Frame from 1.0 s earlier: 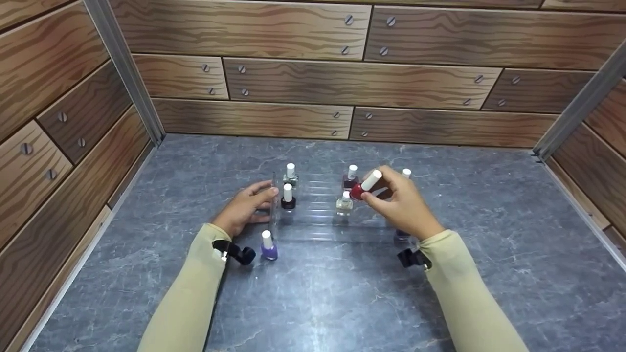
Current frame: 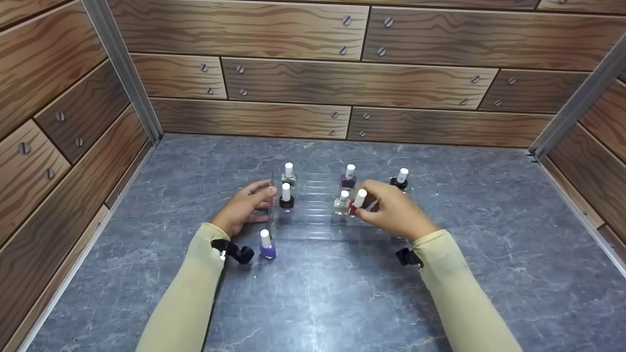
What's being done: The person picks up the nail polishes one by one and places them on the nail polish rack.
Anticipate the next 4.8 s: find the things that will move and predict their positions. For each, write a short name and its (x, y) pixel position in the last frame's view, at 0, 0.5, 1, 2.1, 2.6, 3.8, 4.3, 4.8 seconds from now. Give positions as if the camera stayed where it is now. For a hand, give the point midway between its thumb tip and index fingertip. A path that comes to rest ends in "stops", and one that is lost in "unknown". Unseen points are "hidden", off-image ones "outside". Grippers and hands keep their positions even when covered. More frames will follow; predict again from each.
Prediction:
red nail polish bottle with white cap: (356, 203) (348, 214) (343, 219) stops
right hand: (364, 212) (357, 222) (353, 227) (369, 208) (370, 207) (313, 242) (283, 249) (276, 249)

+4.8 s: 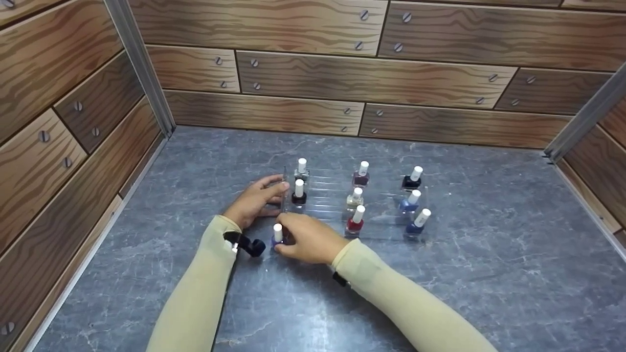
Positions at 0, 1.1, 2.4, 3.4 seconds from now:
purple nail polish bottle with white cap: (279, 239) (338, 192) (355, 182) (306, 210)
right hand: (287, 244) (345, 202) (362, 190) (315, 214)

